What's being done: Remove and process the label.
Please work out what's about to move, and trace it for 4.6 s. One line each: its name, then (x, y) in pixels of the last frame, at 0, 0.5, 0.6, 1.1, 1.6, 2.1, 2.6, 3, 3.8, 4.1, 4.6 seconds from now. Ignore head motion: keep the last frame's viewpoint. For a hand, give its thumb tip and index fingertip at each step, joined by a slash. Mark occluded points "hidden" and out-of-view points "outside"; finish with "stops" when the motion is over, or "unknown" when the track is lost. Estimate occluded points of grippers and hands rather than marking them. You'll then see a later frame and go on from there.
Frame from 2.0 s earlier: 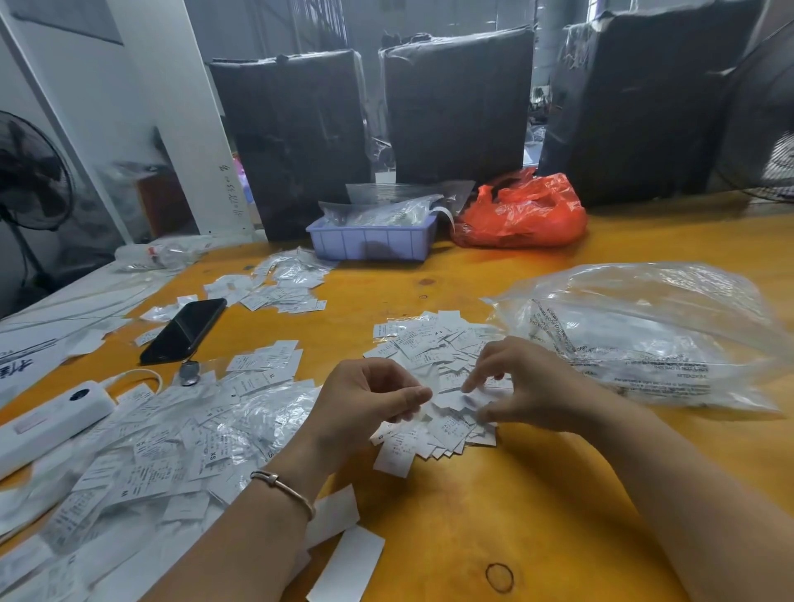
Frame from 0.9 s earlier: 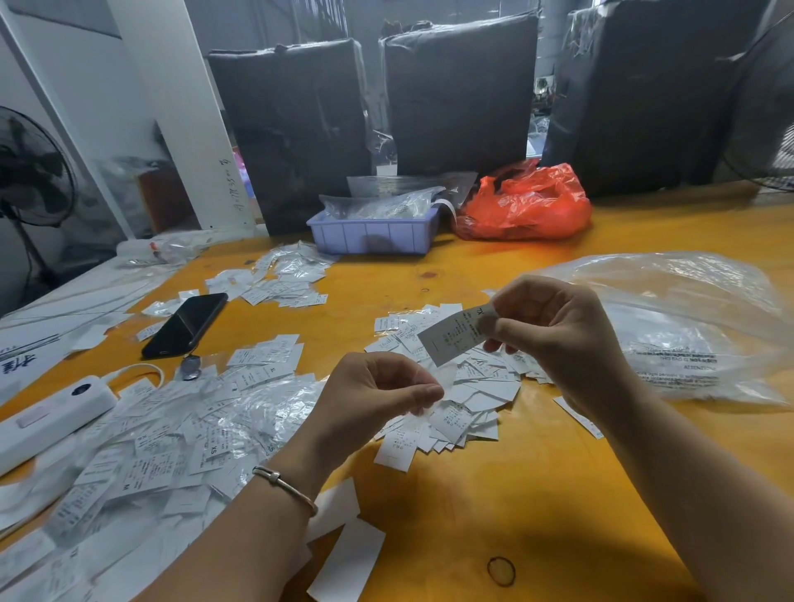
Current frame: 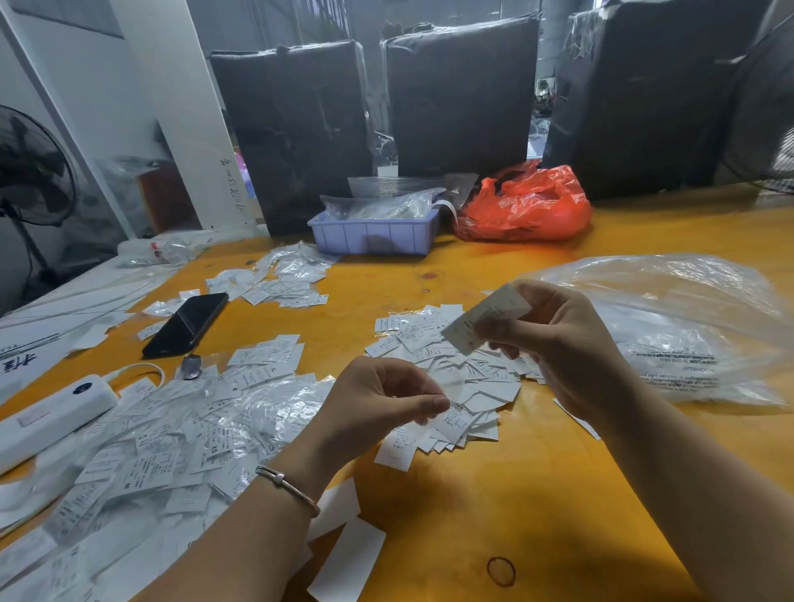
white printed label: (484, 318) (461, 365) (457, 374) (443, 381) (416, 406) hidden hidden hidden hidden hidden hidden
white printed label: hidden hidden hidden hidden hidden hidden hidden (436, 378) (461, 383) (474, 326) (449, 352)
small clear plastic pouch: hidden (439, 405) (440, 405) (437, 406) (416, 404) hidden hidden hidden hidden hidden hidden
left hand: (449, 403)/(446, 401) (446, 401)/(444, 401) (447, 400)/(443, 403) (443, 387)/(440, 395) (427, 375)/(429, 373) (319, 368)/(324, 376) (447, 405)/(449, 372) (431, 372)/(429, 369) (442, 381)/(445, 382) (434, 363)/(437, 364) (438, 370)/(423, 323)
right hand: (474, 336)/(486, 325) (464, 366)/(467, 361) (458, 374)/(457, 371) (458, 356)/(453, 347) (458, 355)/(451, 347) (604, 343)/(588, 335) (592, 323)/(581, 318) (547, 311)/(551, 303) (457, 336)/(464, 329) (475, 322)/(481, 317) (452, 338)/(443, 352)

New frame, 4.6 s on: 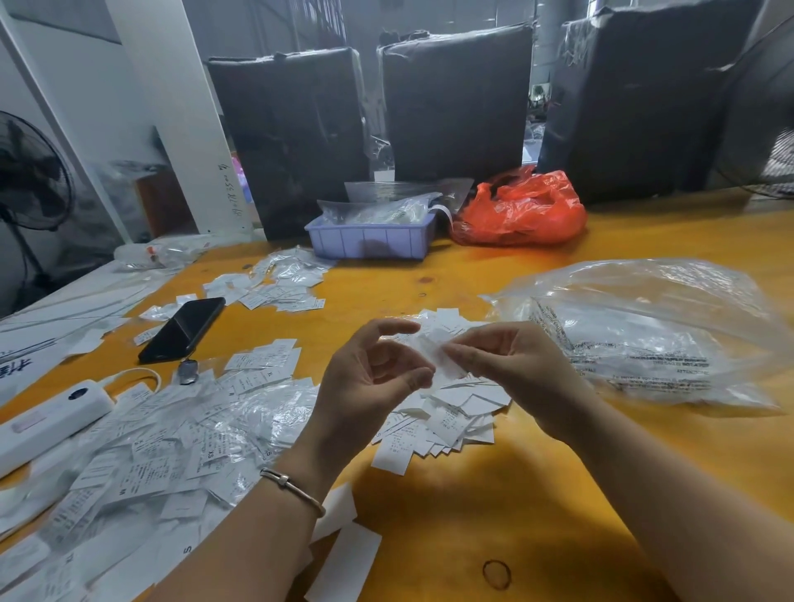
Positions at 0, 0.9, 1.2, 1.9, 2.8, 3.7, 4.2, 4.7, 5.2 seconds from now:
white printed label: (444, 356) (439, 381) (478, 306) (484, 317) (456, 350) (453, 359) (451, 379) (439, 386) (443, 382)
small clear plastic pouch: (424, 348) (424, 373) (422, 356) (443, 378) (439, 407) (445, 416) (442, 425) (436, 416) (437, 408)
left hand: (433, 374)/(419, 327) (425, 362)/(428, 361) (428, 372)/(424, 366) (428, 381)/(430, 374) (437, 383)/(433, 377) (447, 394)/(444, 385) (452, 403)/(448, 400) (443, 389)/(440, 386) (446, 391)/(435, 355)
right hand: (448, 342)/(438, 356) (435, 377)/(432, 386) (483, 320)/(493, 266) (482, 317)/(475, 263) (441, 376)/(447, 374) (463, 356)/(469, 368) (458, 383)/(448, 389) (451, 368)/(441, 354) (457, 356)/(448, 348)

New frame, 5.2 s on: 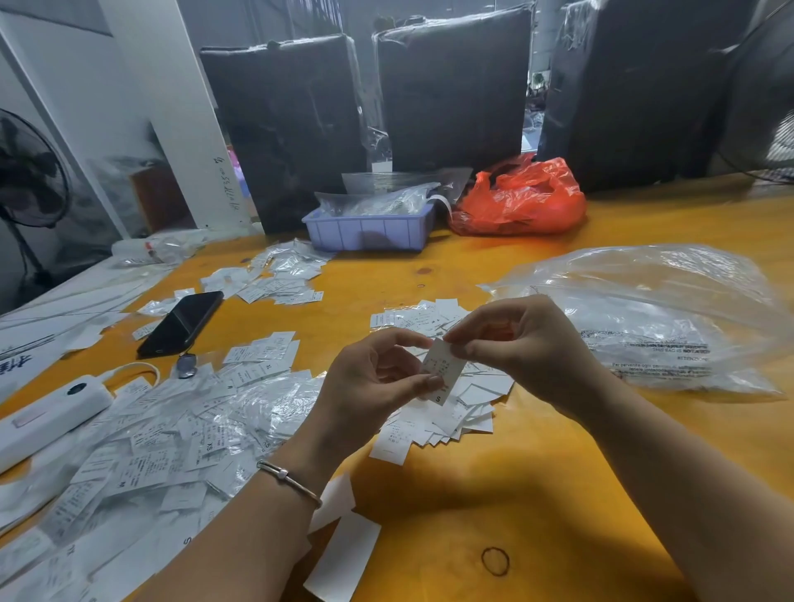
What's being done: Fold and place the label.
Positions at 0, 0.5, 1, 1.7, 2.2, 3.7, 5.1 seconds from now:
white printed label: (440, 371) (434, 397) (422, 416) hidden hidden hidden hidden
small clear plastic pouch: (434, 397) (432, 404) (422, 416) hidden hidden hidden hidden
left hand: (443, 381)/(433, 345) (443, 377)/(437, 348) (440, 379)/(438, 359) (332, 356)/(339, 365) (427, 378)/(425, 352) (438, 368)/(436, 369) (430, 380)/(425, 342)
right hand: (455, 345)/(445, 337) (448, 365)/(439, 359) (435, 365)/(444, 391) (585, 334)/(586, 335) (597, 327)/(589, 324) (462, 312)/(452, 325) (446, 359)/(442, 366)

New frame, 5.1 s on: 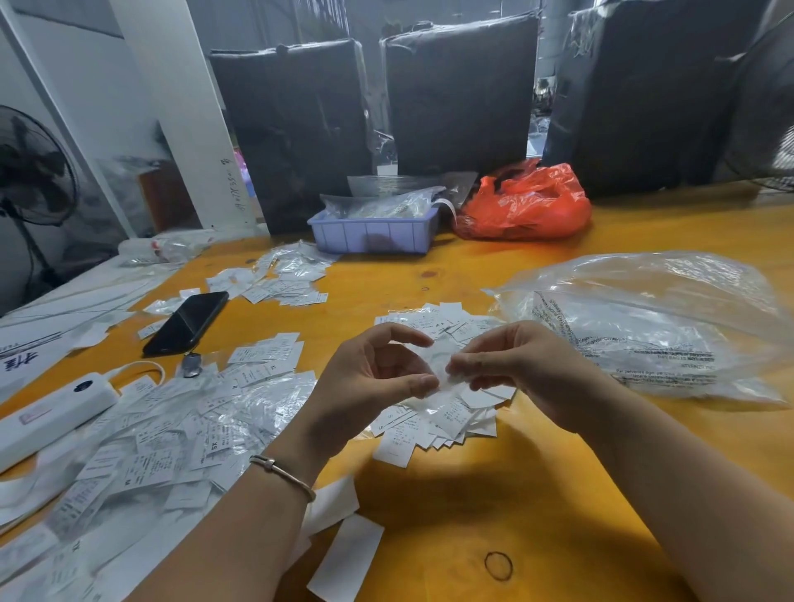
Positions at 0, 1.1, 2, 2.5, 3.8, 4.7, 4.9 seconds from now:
white printed label: (452, 370) (457, 319) (445, 330) (460, 326) (442, 370) hidden hidden
small clear plastic pouch: (434, 369) (429, 367) (442, 388) (447, 406) (440, 404) hidden hidden
left hand: (435, 383)/(430, 345) (433, 372)/(426, 375) (450, 382)/(441, 384) (455, 392)/(446, 401) (448, 382)/(452, 380) (338, 357)/(341, 378) (328, 375)/(324, 393)
right hand: (451, 363)/(447, 369) (473, 338)/(473, 271) (452, 357)/(445, 357) (454, 346)/(439, 336) (449, 348)/(440, 334) (577, 326)/(568, 308) (592, 336)/(598, 336)

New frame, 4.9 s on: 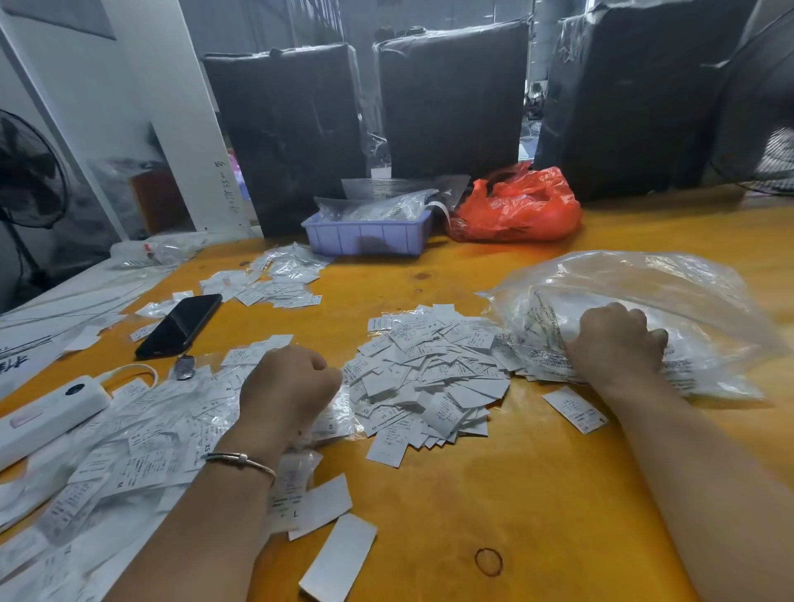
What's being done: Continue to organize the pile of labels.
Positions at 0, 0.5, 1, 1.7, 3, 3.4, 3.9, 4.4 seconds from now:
white printed label: hidden hidden hidden (466, 398) (442, 389) (439, 393) (440, 380) (437, 394)
small clear plastic pouch: hidden hidden (426, 377) (398, 378) (434, 401) (433, 400) (431, 392) (433, 399)
left hand: (321, 376)/(317, 395) (370, 366)/(383, 354) (415, 390)/(419, 374) (407, 369)/(394, 373) (430, 380)/(429, 380) (423, 378)/(421, 383) (424, 367)/(426, 368) (429, 378)/(423, 387)
right hand: (581, 337)/(587, 336) (556, 304)/(550, 305) (436, 366)/(434, 358) (470, 394)/(468, 393) (435, 369)/(429, 379) (424, 383)/(430, 385) (432, 362)/(421, 362) (435, 367)/(443, 373)

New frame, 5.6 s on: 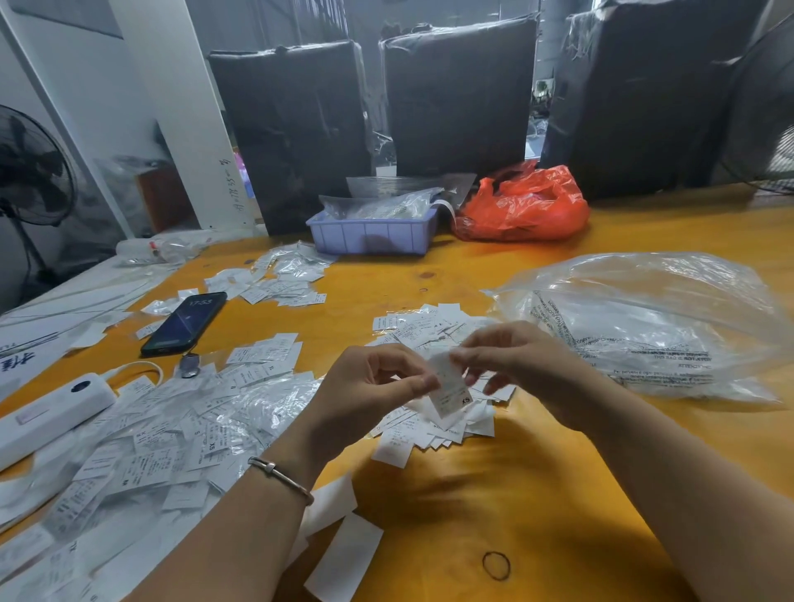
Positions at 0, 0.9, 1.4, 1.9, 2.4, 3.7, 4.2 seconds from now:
white printed label: (449, 387) (457, 366) (466, 377) (473, 308) (459, 339) (459, 364) (463, 314)
left hand: (433, 379)/(431, 389) (424, 365)/(425, 360) (437, 375)/(441, 374) (438, 378)/(434, 372) (437, 379)/(435, 374) (430, 366)/(432, 367) (435, 376)/(433, 368)
right hand: (450, 354)/(448, 369) (466, 339)/(446, 350) (444, 365)/(445, 372) (471, 318)/(484, 242) (465, 342)/(448, 280) (450, 352)/(446, 354) (458, 322)/(464, 259)

